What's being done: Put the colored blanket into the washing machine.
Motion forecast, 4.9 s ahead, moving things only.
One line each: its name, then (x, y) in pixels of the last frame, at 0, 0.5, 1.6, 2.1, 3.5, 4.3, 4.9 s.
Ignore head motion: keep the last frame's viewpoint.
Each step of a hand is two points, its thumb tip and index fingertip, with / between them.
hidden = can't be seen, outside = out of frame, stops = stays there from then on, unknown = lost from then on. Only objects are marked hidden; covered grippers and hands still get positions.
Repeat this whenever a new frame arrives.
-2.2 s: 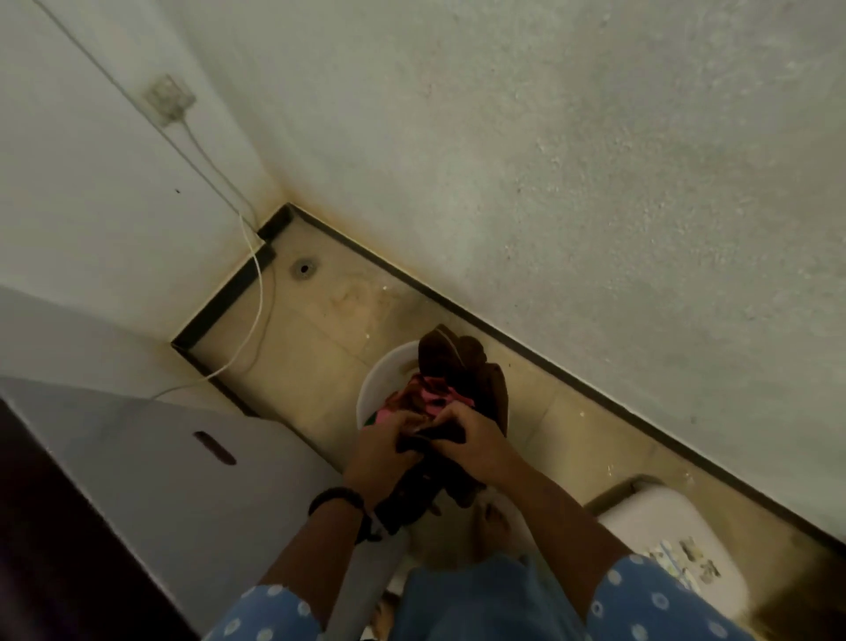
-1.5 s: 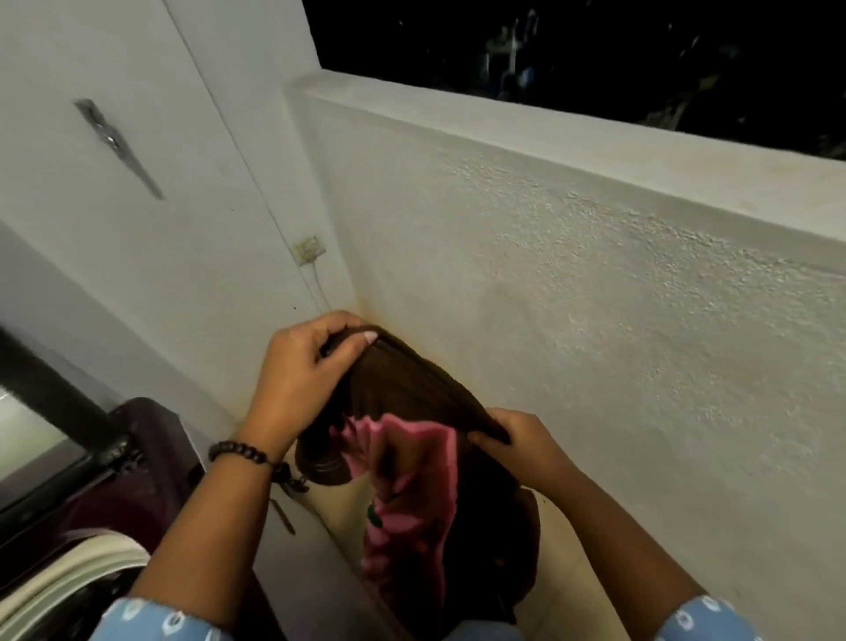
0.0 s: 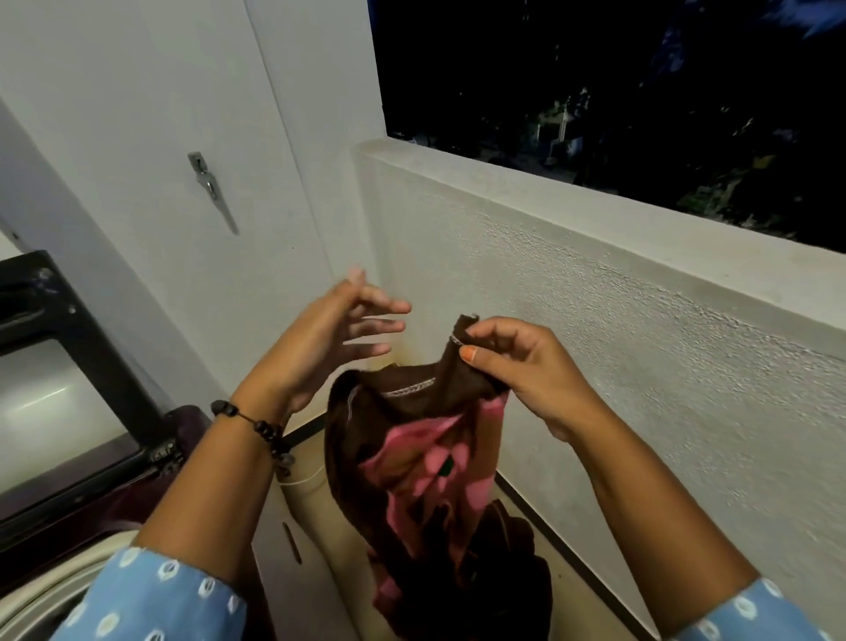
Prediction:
brown blanket with pink, orange and green pattern: (439, 496) (427, 506) (436, 538) (398, 506) (382, 500) (414, 533) (432, 531)
left hand: (370, 280)/(389, 311) (410, 314)/(421, 328) (450, 414)/(437, 361) (320, 279)/(337, 268) (266, 298)/(274, 297) (399, 354)/(403, 356) (421, 420)/(404, 357)
right hand: (463, 353)/(460, 338) (419, 405)/(415, 388) (421, 373)/(403, 370) (422, 532)/(420, 515) (435, 526)/(448, 534) (411, 431)/(402, 448) (435, 416)/(421, 418)

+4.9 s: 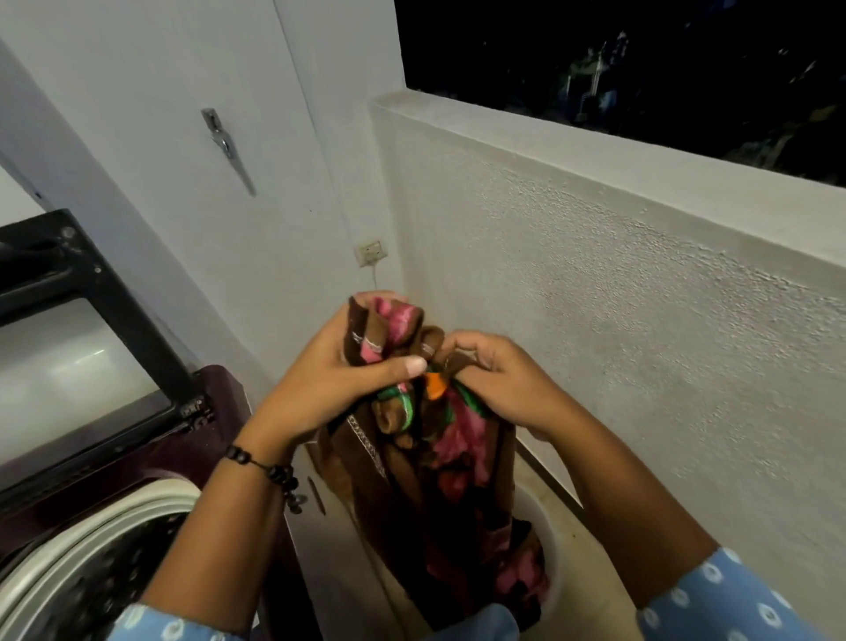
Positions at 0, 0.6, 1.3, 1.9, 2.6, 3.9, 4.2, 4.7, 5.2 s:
brown blanket with pink, orange and green pattern: (434, 469) (414, 457) (444, 468) (402, 414) (453, 446) (416, 438) (360, 426) (337, 497) (272, 472)
left hand: (423, 366)/(409, 309) (382, 287)/(379, 287) (434, 367)/(430, 287) (280, 220)/(304, 228) (459, 345)/(470, 295) (379, 301)/(380, 290) (308, 306)/(317, 292) (260, 512)/(157, 294) (231, 406)/(227, 317)
right hand: (440, 367)/(426, 368) (433, 412)/(435, 436) (448, 337)/(417, 319) (496, 458)/(498, 451) (460, 309)/(451, 292) (389, 445)/(454, 285) (339, 437)/(357, 375) (305, 422)/(296, 389) (262, 479)/(294, 345)

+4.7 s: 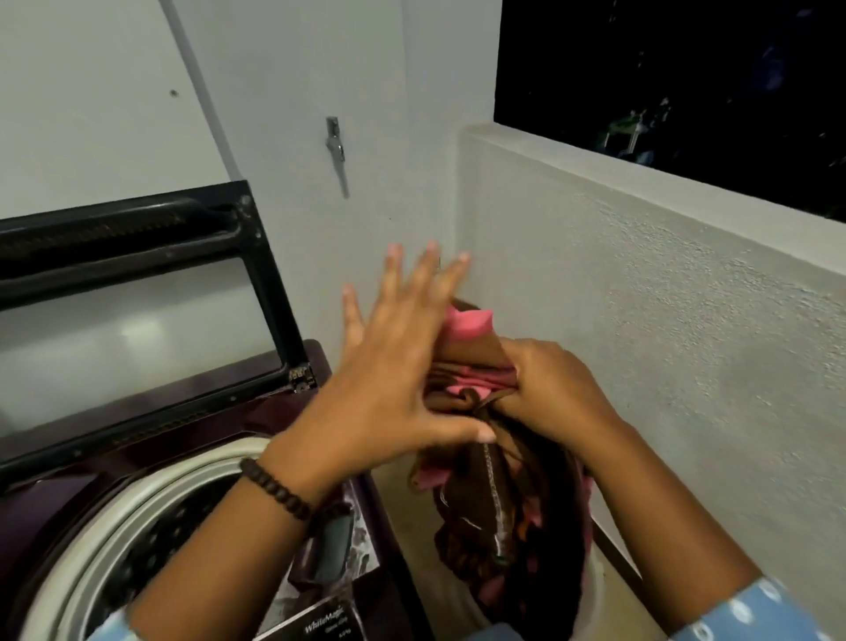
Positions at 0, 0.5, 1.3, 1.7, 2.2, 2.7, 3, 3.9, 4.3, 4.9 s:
brown blanket with pink, orange and green pattern: (502, 456) (465, 420) (455, 382) (438, 371) (493, 392) (481, 404) (456, 363) (449, 370) (448, 364) (419, 351)
left hand: (505, 438)/(462, 245) (445, 356)/(442, 283) (407, 290)/(392, 276) (383, 279)/(390, 279) (434, 329)/(380, 288) (463, 352)/(460, 281) (390, 268)/(390, 240) (357, 286)/(378, 300) unknown
right hand: (476, 387)/(467, 358) (458, 424)/(475, 318) (464, 357)/(478, 304) (439, 403)/(471, 336) (502, 346)/(541, 286) (460, 377)/(493, 258) (484, 414)/(535, 302) (530, 366)/(511, 355) (509, 359)/(510, 320) (462, 359)/(476, 313)

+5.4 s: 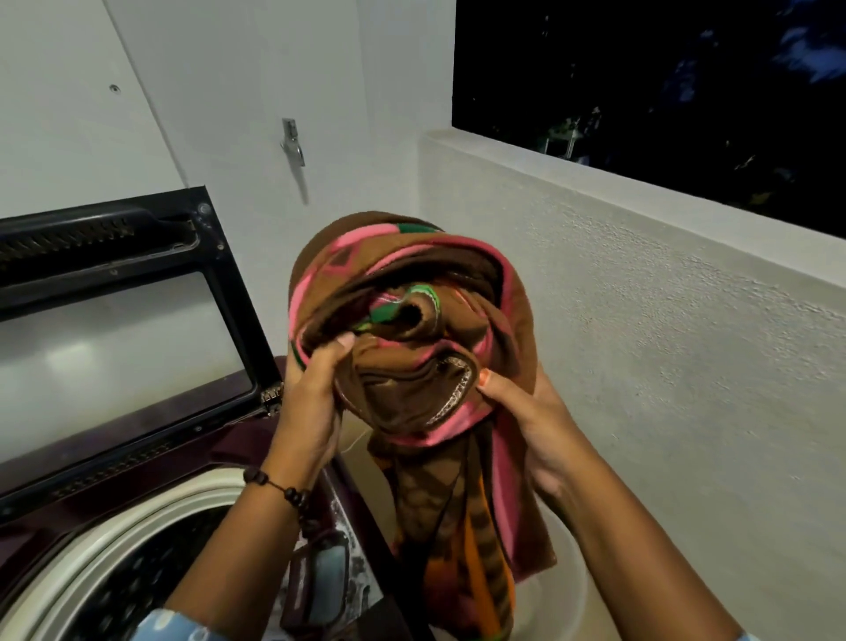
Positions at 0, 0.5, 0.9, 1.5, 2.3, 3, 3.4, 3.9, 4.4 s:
brown blanket with pink, orange and green pattern: (430, 377) (477, 425) (476, 409) (438, 351) (497, 392) (465, 334) (465, 349) (425, 363) (419, 374)
left hand: (356, 340)/(350, 311) (471, 434)/(436, 242) (448, 354)/(444, 278) (372, 305)/(341, 261) (467, 358)/(459, 276) (374, 309)/(346, 255) (346, 326)/(324, 290) (288, 382)/(258, 352) (270, 352)/(252, 280)
right hand: (467, 377)/(477, 335) (475, 380)/(462, 302) (476, 375)/(521, 259) (473, 399)/(494, 321) (502, 370)/(510, 282) (556, 393)/(563, 296) (572, 364)/(554, 342) (550, 386)/(548, 329) (547, 389)/(536, 354)

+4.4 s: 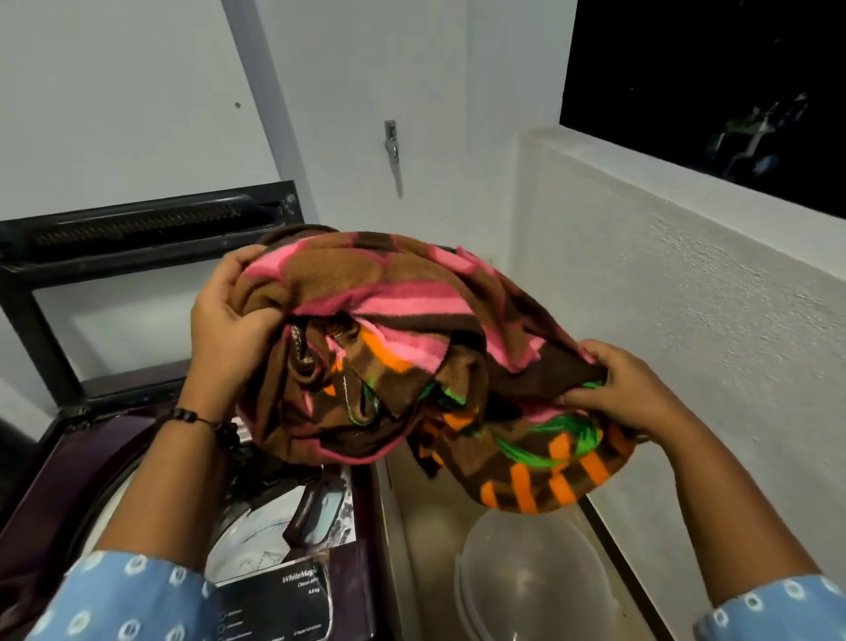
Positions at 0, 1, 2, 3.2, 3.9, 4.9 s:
brown blanket with pink, orange and green pattern: (416, 357) (399, 329) (361, 354) (364, 378) (320, 345) (361, 315)
left hand: (283, 311)/(279, 252) (270, 258)/(284, 221) (232, 291)/(260, 263) (243, 304)/(287, 273) (248, 281)/(278, 244) unknown
right hand: (561, 403)/(559, 365) (555, 416)/(512, 447) (593, 337)/(560, 330) (599, 366)/(598, 359) (630, 358)/(654, 352) unknown

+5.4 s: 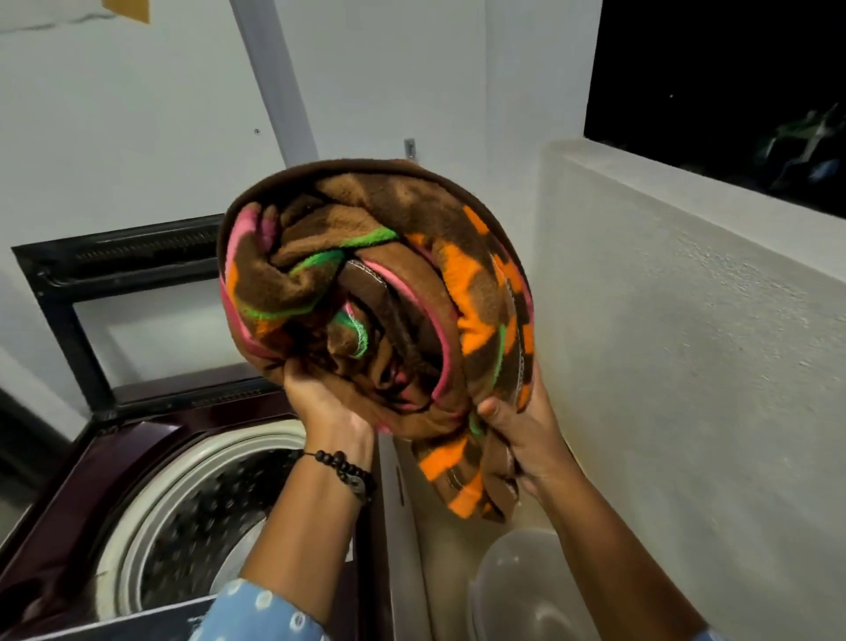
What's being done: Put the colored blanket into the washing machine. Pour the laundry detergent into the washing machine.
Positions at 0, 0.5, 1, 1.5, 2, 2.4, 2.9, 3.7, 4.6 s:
brown blanket with pink, orange and green pattern: (383, 317) (354, 320) (218, 406) (214, 510) (209, 518) (225, 513) (230, 508) (194, 515) (194, 515)
left hand: (301, 337)/(324, 304) (316, 397)/(318, 381) (108, 448)/(144, 404) (179, 529)/(172, 499) (198, 525)/(217, 525) (227, 533)/(231, 503) (230, 520)/(227, 494) (228, 513)/(222, 469) (352, 457)/(347, 410)
right hand: (471, 399)/(485, 340) (419, 366)/(455, 319) (291, 412)/(316, 374) (237, 475)/(282, 455) (256, 498)/(254, 493) (241, 510)/(255, 483) (248, 506)/(262, 483) (239, 503)/(257, 469) (356, 455)/(375, 413)

